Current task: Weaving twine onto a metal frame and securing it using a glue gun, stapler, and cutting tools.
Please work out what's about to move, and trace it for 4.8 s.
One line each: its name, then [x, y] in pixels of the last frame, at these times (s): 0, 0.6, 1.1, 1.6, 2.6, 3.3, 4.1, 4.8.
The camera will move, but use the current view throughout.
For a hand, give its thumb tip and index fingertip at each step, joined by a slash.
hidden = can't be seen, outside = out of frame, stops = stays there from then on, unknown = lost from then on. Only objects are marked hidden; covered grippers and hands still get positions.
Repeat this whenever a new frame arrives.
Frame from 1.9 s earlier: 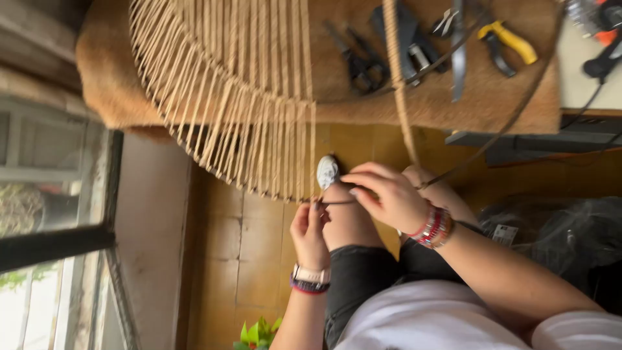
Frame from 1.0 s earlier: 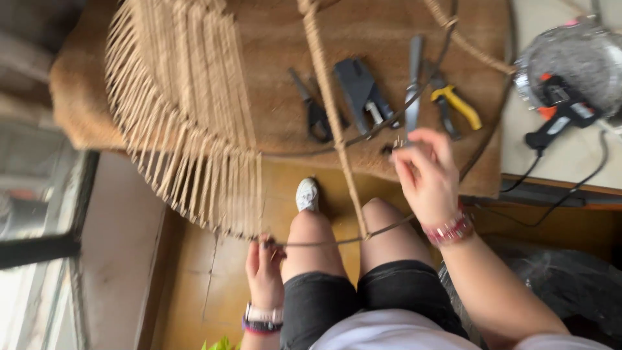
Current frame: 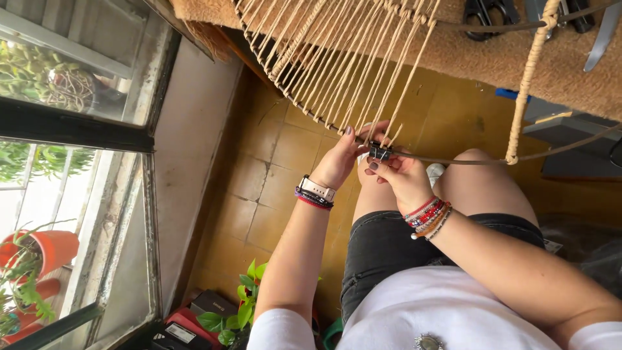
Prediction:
yellow and black pliers: outside outside outside [589, 52] [452, 144] [429, 143] stops
left hand: [352, 126]/[385, 120] [365, 169]/[373, 187] [556, 155]/[556, 153] [376, 144]/[394, 136] [385, 121]/[391, 129] [391, 127]/[394, 125] [373, 133]/[377, 130] [377, 128]/[377, 128]
right hand: [368, 163]/[378, 158] [414, 194]/[407, 186] outside outside/[620, 81] [494, 156]/[480, 138] [466, 148]/[454, 135] [462, 141]/[450, 129] [460, 143]/[452, 133]

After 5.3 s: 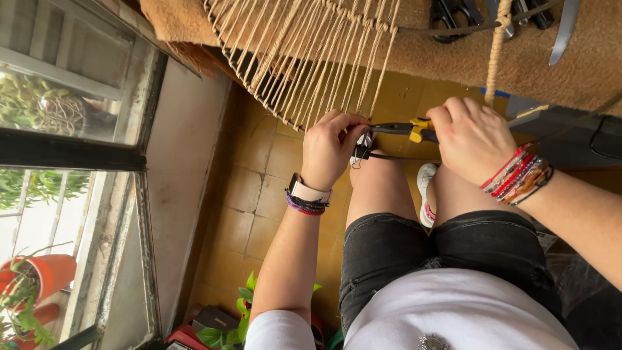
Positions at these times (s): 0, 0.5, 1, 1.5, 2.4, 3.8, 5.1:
yellow and black pliers: [415, 129] [410, 133] [551, 111] outside hidden outside outside
left hand: [363, 125]/[365, 123] [366, 119]/[367, 116] [503, 124]/[494, 121] outside outside outside outside
right hand: [447, 123]/[439, 118] [442, 141]/[437, 129] [548, 131]/[563, 100] [589, 40]/outside outside outside outside

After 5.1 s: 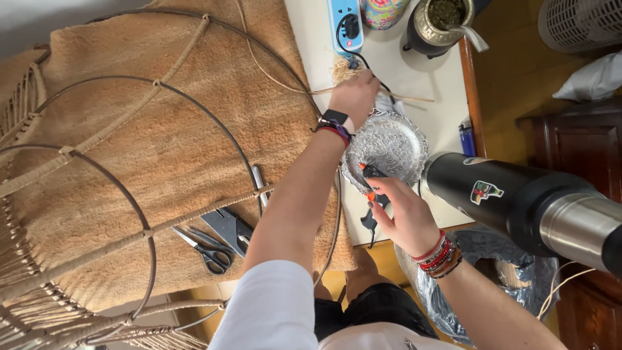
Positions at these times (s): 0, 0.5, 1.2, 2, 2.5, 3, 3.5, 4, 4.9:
black-handled scissors: [206, 251] [206, 251] [206, 251] [209, 238] [261, 269] outside outside outside [340, 246]
long strand of paper twine: [264, 71] [260, 83] [176, 272] outside [173, 333] outside outside outside [295, 102]
left hand: [373, 86]/[373, 89] [309, 92]/[305, 92] [223, 323]/[218, 310] outside outside outside outside outside [308, 140]/[308, 121]
right hand: [375, 204]/[368, 184] [367, 211]/[362, 194] [279, 256]/[268, 249] [225, 254]/[226, 238] [276, 263]/[258, 254] outside outside/[329, 348] outside [351, 266]/[346, 242]

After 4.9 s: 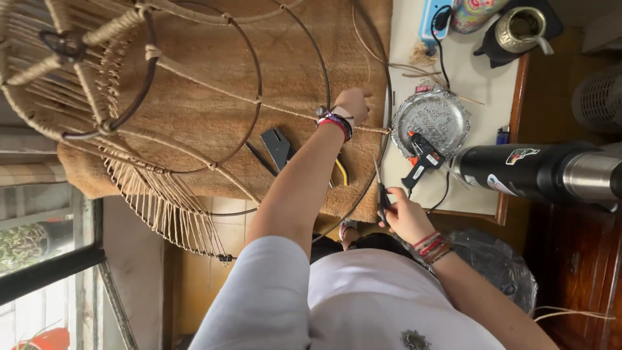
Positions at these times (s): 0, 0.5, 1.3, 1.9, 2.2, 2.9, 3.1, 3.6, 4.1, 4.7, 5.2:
black-handled scissors: [382, 192] [358, 179] [324, 161] stops
short piece of paper twine: hidden hidden [324, 268] [323, 273] [317, 268] [206, 301] [188, 308] [203, 317] [192, 325] [203, 287] [196, 272]
left hand: [367, 113]/[373, 97] [335, 162]/[331, 148] [303, 271]/[301, 264] [308, 281]/[305, 272] [300, 278]/[298, 270] [196, 303]/[200, 292] [176, 317]/[180, 308] [183, 336]/[186, 326] [181, 339]/[186, 337] [195, 292]/[197, 288] [186, 283]/[188, 279]
right hand: [383, 214]/[384, 194] [343, 177]/[346, 166] [339, 269]/[340, 270] [340, 270]/[353, 273] [328, 251]/[343, 265] [206, 295]/[219, 297] [202, 299]/[207, 297] [219, 305]/[226, 307] [200, 311]/[204, 320] [213, 281]/[214, 277] [211, 273]/[210, 268]

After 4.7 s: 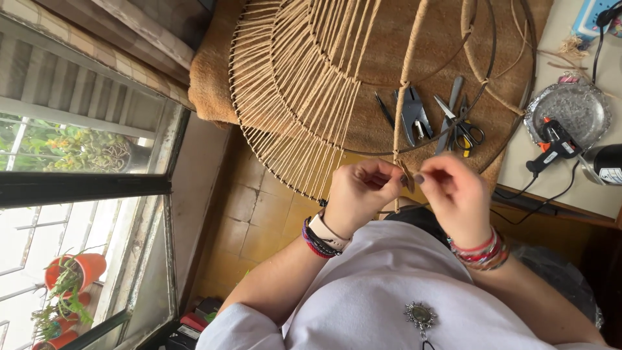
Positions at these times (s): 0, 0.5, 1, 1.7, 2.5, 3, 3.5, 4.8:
short piece of paper twine: [408, 177] [399, 163] [397, 148] [398, 181] [408, 184] [410, 225] [416, 272] [410, 251]
left hand: [401, 179]/[400, 177] [389, 171]/[389, 168] [401, 158]/[392, 173] [394, 199]/[381, 223] [400, 190]/[395, 201] [404, 225]/[402, 237] [406, 261]/[398, 269] [411, 261]/[404, 276]
right hand: [422, 172]/[422, 169] [415, 166]/[412, 163] [414, 151]/[410, 155] [406, 193]/[415, 212] [404, 191]/[405, 181] [412, 213]/[421, 217] [415, 250]/[419, 253] [414, 236]/[416, 240]

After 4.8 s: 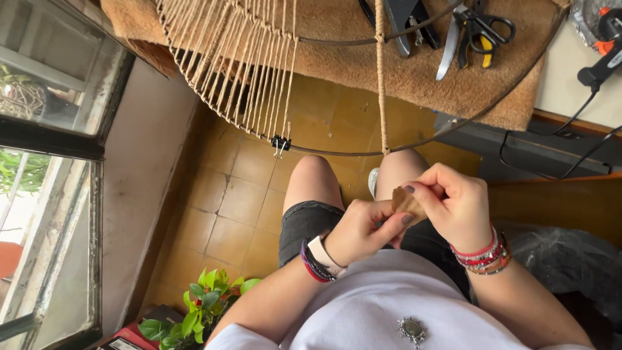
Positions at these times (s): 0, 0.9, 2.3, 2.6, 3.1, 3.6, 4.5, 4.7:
black-handled scissors: [478, 23] [478, 23] [467, 18] [468, 34] [422, 181] [395, 197] [387, 185] [379, 171]
short piece of paper twine: [406, 202] [423, 205] [440, 93] [423, 95] [383, 135] [369, 155] [368, 155] [362, 148]
left hand: [407, 215]/[397, 241] [415, 183]/[398, 216] [428, 92]/[418, 110] [410, 98]/[402, 99] [375, 151]/[367, 125] [367, 174]/[354, 145] [365, 173]/[355, 146] [360, 165]/[350, 139]
right hand: [412, 181]/[414, 187] [418, 175]/[422, 184] [474, 52]/[488, 18] [480, 63]/[485, 42] [410, 213]/[401, 191] [377, 229]/[380, 202] [371, 209]/[372, 198] [364, 195]/[366, 186]

